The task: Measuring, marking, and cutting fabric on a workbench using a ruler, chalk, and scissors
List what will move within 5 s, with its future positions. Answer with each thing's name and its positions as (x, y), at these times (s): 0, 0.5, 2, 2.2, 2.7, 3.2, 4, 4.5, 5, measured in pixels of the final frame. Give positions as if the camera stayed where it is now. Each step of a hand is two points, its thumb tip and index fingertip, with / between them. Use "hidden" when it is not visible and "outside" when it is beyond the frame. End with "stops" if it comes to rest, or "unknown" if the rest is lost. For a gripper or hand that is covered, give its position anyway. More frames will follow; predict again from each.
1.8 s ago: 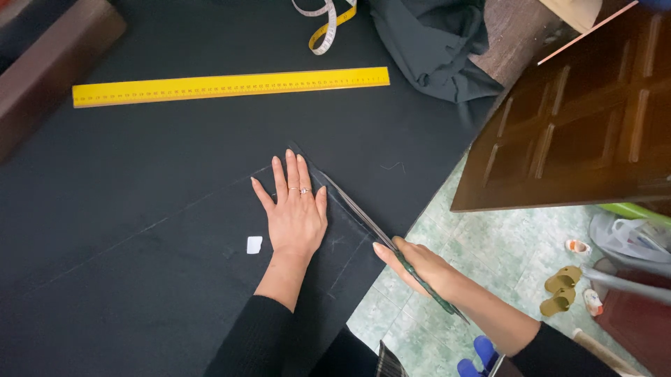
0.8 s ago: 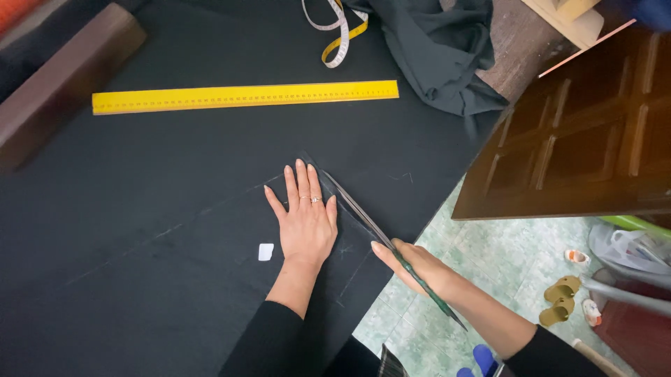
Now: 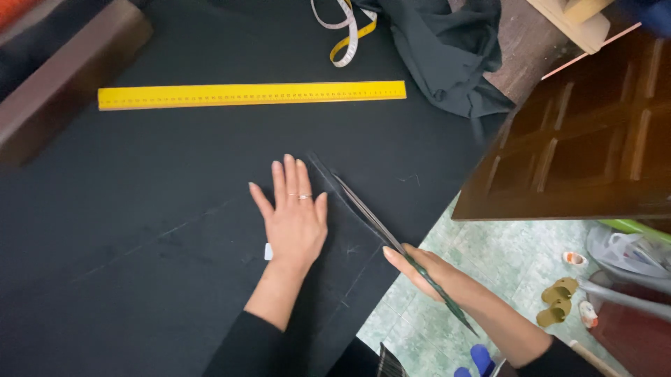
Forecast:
green-handled tailor's scissors: (402, 251) (386, 242) (376, 233) (375, 234) (395, 249) (448, 248) (435, 214) (447, 93) (425, 145)
large black fabric sheet: (231, 174) (231, 174) (231, 174) (231, 174) (231, 174) (231, 174) (232, 189) (243, 193) (224, 193)
left hand: (326, 197)/(302, 165) (322, 192)/(312, 161) (325, 193)/(314, 161) (324, 194)/(314, 162) (329, 199)/(315, 165) (339, 207)/(315, 166) (379, 223)/(346, 192) (379, 222)/(346, 193) (359, 177)/(322, 159)
right hand: (390, 248)/(402, 273) (370, 238)/(383, 249) (360, 226)/(372, 243) (359, 229)/(369, 249) (381, 254)/(388, 268) (427, 257)/(423, 266) (426, 222)/(410, 230) (436, 111)/(435, 112) (425, 158)/(431, 154)

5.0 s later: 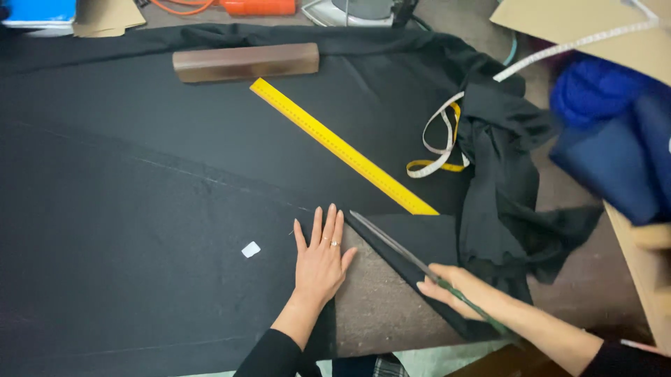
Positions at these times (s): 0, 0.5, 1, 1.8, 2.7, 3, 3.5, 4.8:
green-handled tailor's scissors: (431, 275) (427, 267) (413, 237) (405, 230) (406, 227) (405, 227) (404, 226) (380, 214)
left hand: (356, 249)/(341, 213) (346, 247)/(327, 216) (349, 246)/(332, 215) (348, 247)/(331, 215) (350, 245)/(332, 213) (350, 245)/(332, 213) (350, 245)/(332, 213) (351, 241)/(322, 211)
right hand: (422, 285)/(430, 287) (424, 263)/(433, 291) (405, 238)/(418, 258) (399, 235)/(416, 248) (398, 230)/(420, 246) (397, 231)/(420, 241) (396, 231)/(417, 242) (365, 217)/(387, 232)

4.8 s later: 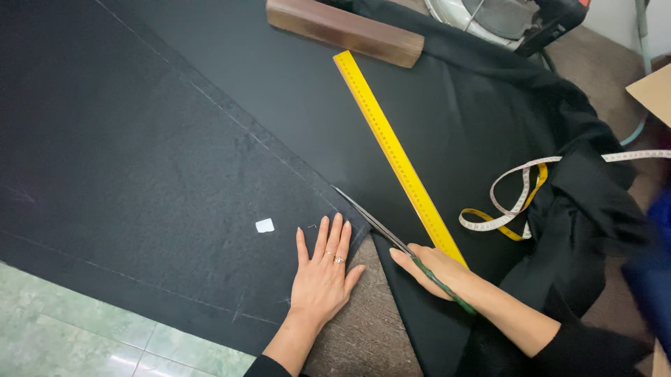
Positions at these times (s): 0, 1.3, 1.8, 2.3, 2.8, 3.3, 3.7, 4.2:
green-handled tailor's scissors: (407, 252) (388, 235) (377, 231) (374, 232) (367, 225) (355, 214) (355, 213) (347, 205)
left hand: (364, 266)/(349, 223) (358, 265)/(342, 222) (287, 200)/(287, 169) (282, 198)/(283, 166) (282, 198)/(280, 164) (281, 198)/(276, 161) (282, 198)/(276, 161) (284, 198)/(272, 157)
right hand: (391, 249)/(406, 273) (367, 229)/(384, 254) (360, 228)/(377, 250) (358, 231)/(378, 252) (349, 223)/(368, 241) (337, 208)/(356, 224) (336, 211)/(358, 228) (328, 202)/(349, 215)

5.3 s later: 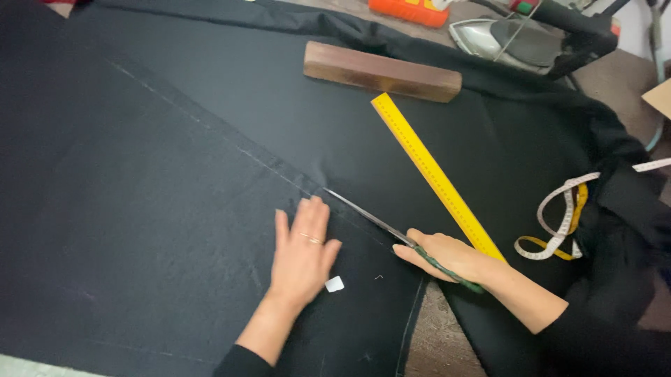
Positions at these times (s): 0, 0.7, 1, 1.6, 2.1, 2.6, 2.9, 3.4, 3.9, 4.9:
green-handled tailor's scissors: (411, 244) (393, 229) (393, 230) (380, 222) (375, 217) (372, 209) (363, 206) (354, 200) (337, 191) (333, 188)
left hand: (336, 238)/(322, 201) (298, 190)/(272, 158) (297, 189)/(272, 157) (296, 189)/(271, 157) (298, 189)/(271, 156) (301, 187)/(271, 154) (298, 188)/(267, 155) stops
right hand: (396, 247)/(413, 255) (380, 234)/(399, 245) (381, 231)/(399, 248) (364, 218)/(385, 238) (359, 215)/(380, 236) (355, 207)/(377, 228) (346, 201)/(369, 224) (335, 198)/(359, 220) (319, 187)/(344, 209) (315, 184)/(339, 203)

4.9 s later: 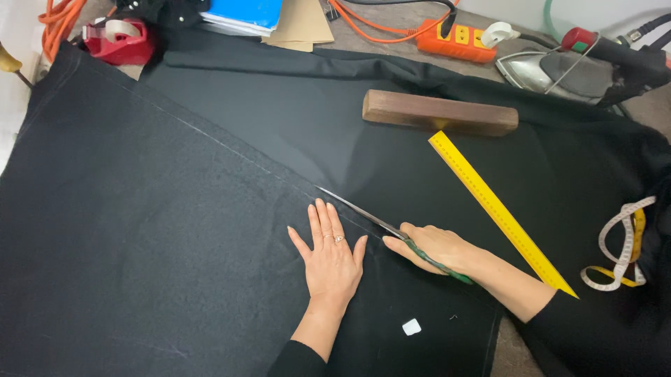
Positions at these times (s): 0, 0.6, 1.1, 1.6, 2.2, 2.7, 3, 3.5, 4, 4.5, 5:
green-handled tailor's scissors: (403, 237) (399, 232) (390, 226) (373, 216) (363, 208) (360, 205) (343, 197) (341, 195) (332, 188) (317, 180) (317, 180)
left hand: (365, 237)/(331, 207) (308, 211)/(277, 179) (291, 198)/(263, 167) (291, 198)/(263, 168) (291, 197)/(262, 166) (290, 197)/(259, 165) (290, 196)/(256, 165) stops
right hand: (387, 235)/(407, 250) (384, 232)/(405, 249) (374, 225)/(396, 244) (358, 215)/(381, 236) (346, 205)/(370, 227) (340, 203)/(364, 226) (324, 191)/(351, 215) (321, 189)/(346, 212) (309, 185)/(337, 208) (295, 176)/(324, 198) (295, 176)/(323, 201)

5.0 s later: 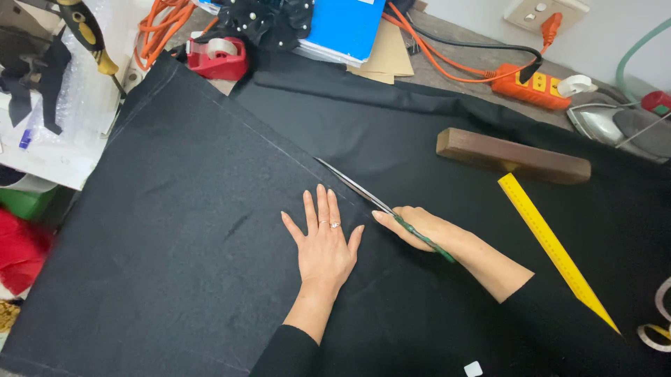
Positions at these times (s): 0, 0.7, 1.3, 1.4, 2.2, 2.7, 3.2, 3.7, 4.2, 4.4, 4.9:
green-handled tailor's scissors: (393, 215) (394, 219) (388, 211) (385, 208) (381, 204) (377, 203) (372, 201) (363, 192) (363, 189) (351, 180) (347, 181)
left hand: (361, 227)/(331, 193) (304, 183)/(277, 152) (306, 172)/(279, 144) (306, 172)/(279, 144) (305, 173)/(277, 144) (304, 172)/(277, 144) (303, 172)/(277, 144) (304, 172)/(272, 144) (302, 172)/(270, 145) stops
right hand: (376, 210)/(394, 235) (376, 215)/(396, 240) (372, 207)/(392, 230) (367, 204)/(389, 227) (363, 198)/(384, 225) (359, 200)/(382, 226) (354, 198)/(378, 222) (345, 187)/(370, 214) (342, 184)/(366, 209) (330, 177)/(357, 202) (327, 177)/(354, 200)

